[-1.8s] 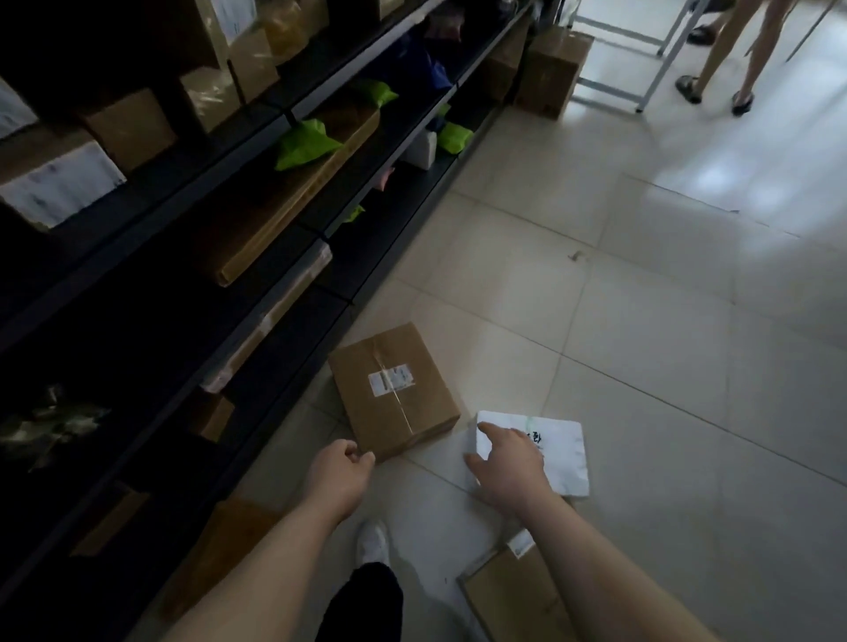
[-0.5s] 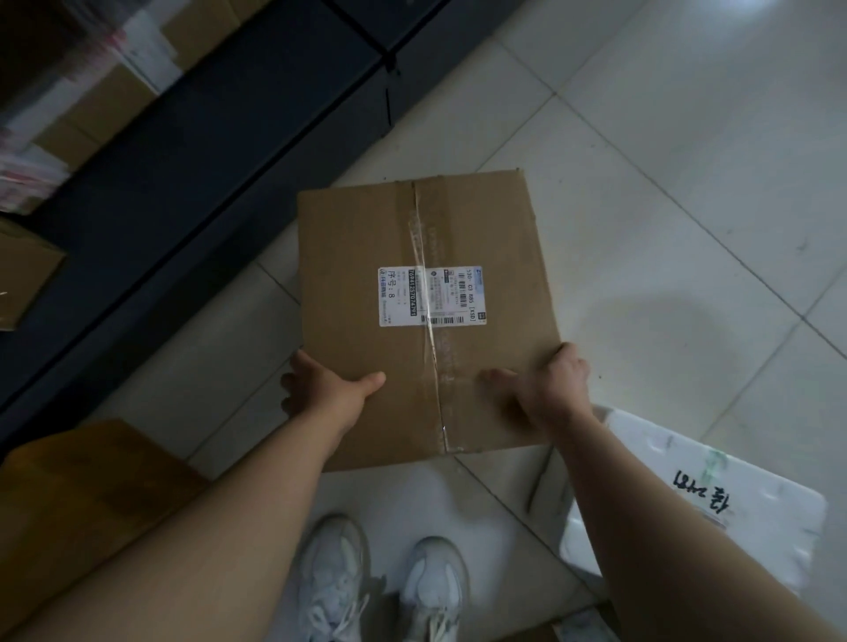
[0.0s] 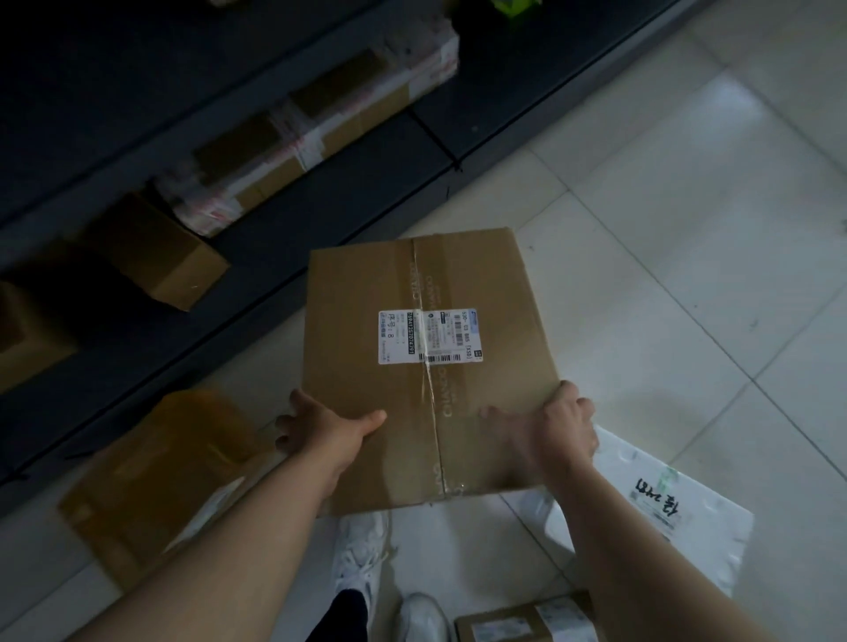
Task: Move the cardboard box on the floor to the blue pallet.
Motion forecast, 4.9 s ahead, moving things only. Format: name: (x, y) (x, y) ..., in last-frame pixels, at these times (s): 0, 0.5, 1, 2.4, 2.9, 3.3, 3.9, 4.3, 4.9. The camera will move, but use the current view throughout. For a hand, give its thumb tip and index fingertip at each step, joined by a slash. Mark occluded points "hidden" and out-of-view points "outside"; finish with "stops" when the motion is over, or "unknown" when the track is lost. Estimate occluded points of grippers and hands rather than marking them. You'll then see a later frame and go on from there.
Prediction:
square cardboard box with clear tape and white label: (426, 364) (109, 592) hidden hidden hidden hidden hidden hidden hidden
left hand: (381, 411)/(300, 390) outside unknown
right hand: (483, 404)/(549, 392) (300, 573)/(431, 451) unknown

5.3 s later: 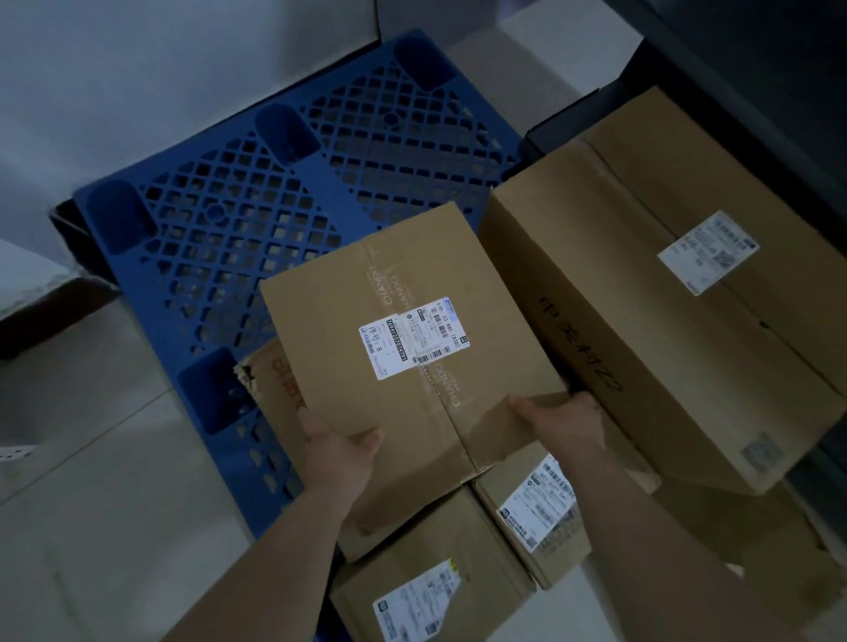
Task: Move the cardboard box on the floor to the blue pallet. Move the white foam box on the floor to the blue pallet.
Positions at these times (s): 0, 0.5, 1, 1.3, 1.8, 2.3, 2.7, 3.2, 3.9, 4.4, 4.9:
square cardboard box with clear tape and white label: (413, 360) (435, 332) (447, 322) (450, 320) (461, 320) (462, 319) (450, 324) (450, 324) hidden hidden hidden
left hand: (379, 428)/(303, 409) (414, 410)/(320, 391) (428, 407)/(343, 385) (430, 405)/(344, 382) (445, 417)/(362, 388) (432, 429)/(370, 392) (417, 384)/(375, 322) unknown
right hand: (508, 398)/(577, 397) (542, 381)/(599, 369) (536, 379)/(574, 380) (535, 381)/(573, 383) (548, 389)/(583, 390) (535, 402)/(567, 398) (610, 454)/(666, 430) unknown

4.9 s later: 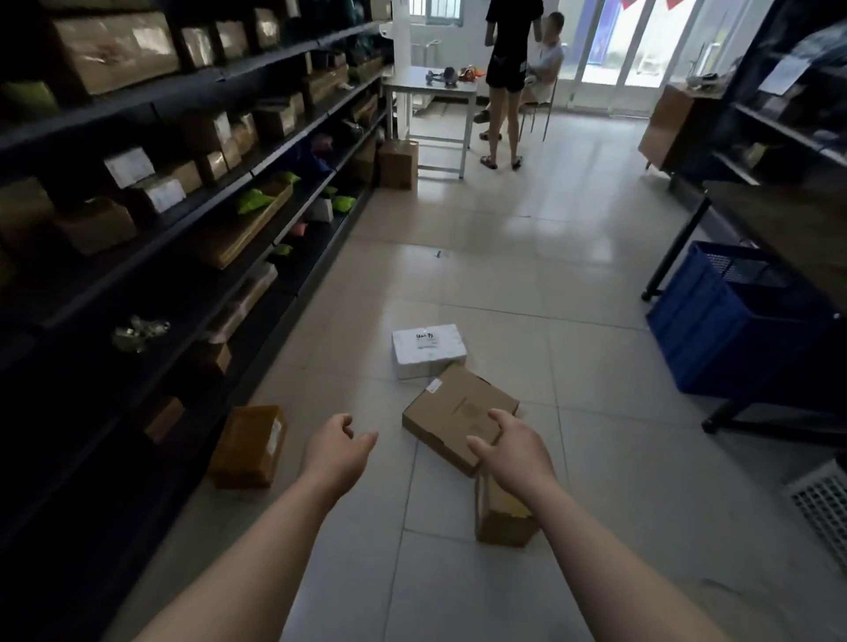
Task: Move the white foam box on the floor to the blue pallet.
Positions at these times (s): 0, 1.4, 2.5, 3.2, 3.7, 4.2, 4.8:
white foam box: (429, 349) (429, 349) (427, 347) (380, 296) (292, 259) (110, 386) outside
left hand: (373, 426)/(348, 410) (395, 287)/(386, 291) (410, 352)/(397, 352) (366, 306)/(345, 306) (283, 277)/(243, 291) (114, 432)/(54, 522) outside
right hand: (467, 435)/(490, 410) (438, 291)/(450, 293) (444, 352)/(466, 349) (401, 296)/(423, 289) (324, 250)/(345, 236) (155, 338)/(171, 297) outside

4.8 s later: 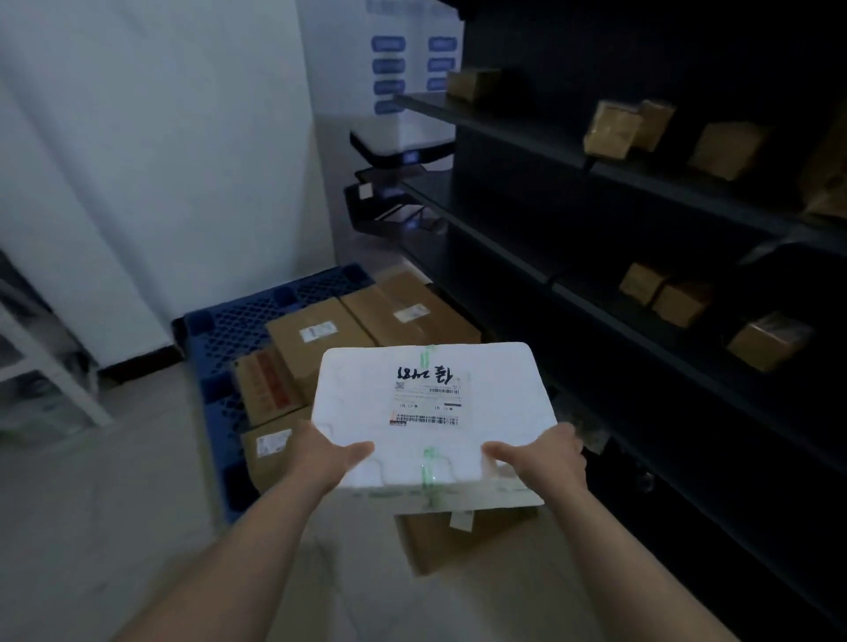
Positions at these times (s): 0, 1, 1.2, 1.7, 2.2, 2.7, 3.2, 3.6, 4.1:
white foam box: (431, 417) (175, 331) (153, 324) (191, 305) (216, 295) (215, 320) (238, 363) (253, 373) (257, 377)
left hand: (372, 443)/(323, 432) (111, 351)/(82, 359) (85, 334)/(58, 335) (138, 293)/(132, 305) (177, 283)/(172, 287) (180, 300)/(187, 298) (205, 345)/(212, 338) (222, 357)/(228, 348) (225, 361)/(231, 352)
right hand: (482, 444)/(552, 434) (211, 333)/(269, 329) (169, 326)/(232, 333) (208, 310)/(252, 321) (228, 302)/(257, 315) (206, 334)/(227, 360) (219, 380)/(239, 403) (236, 391)/(253, 411) (238, 394)/(252, 410)

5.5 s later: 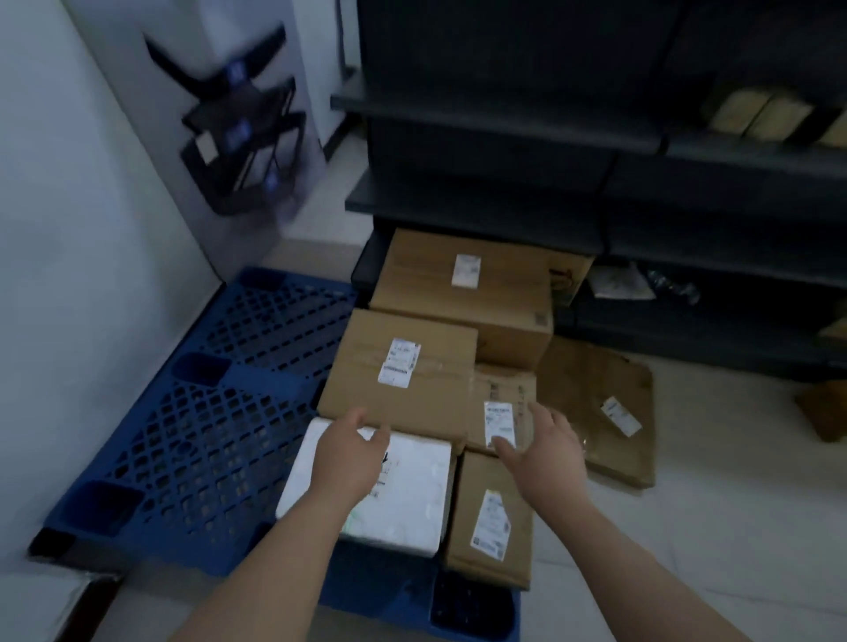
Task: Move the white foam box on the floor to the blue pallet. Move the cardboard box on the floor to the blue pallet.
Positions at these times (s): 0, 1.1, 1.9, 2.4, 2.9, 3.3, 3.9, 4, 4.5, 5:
left hand: (385, 420)/(368, 402) outside unknown

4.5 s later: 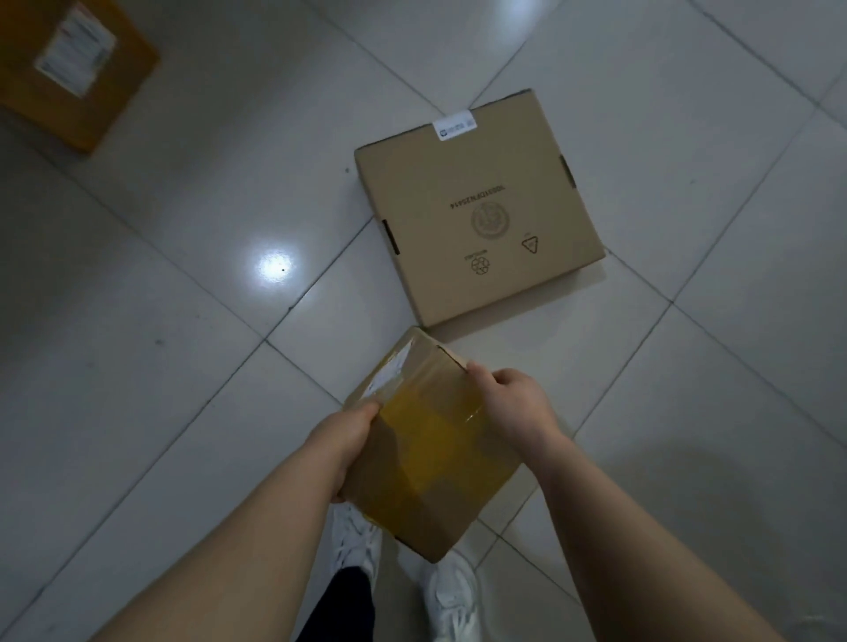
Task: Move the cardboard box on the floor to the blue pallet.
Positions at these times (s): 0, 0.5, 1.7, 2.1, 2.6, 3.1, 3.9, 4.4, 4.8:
small cardboard box with yellow tape: (426, 447) (302, 500) hidden hidden hidden hidden outside outside outside
left hand: (380, 395)/(377, 432) (147, 530)/(143, 512) unknown
right hand: (473, 358)/(479, 379) (262, 427)/(369, 418) unknown

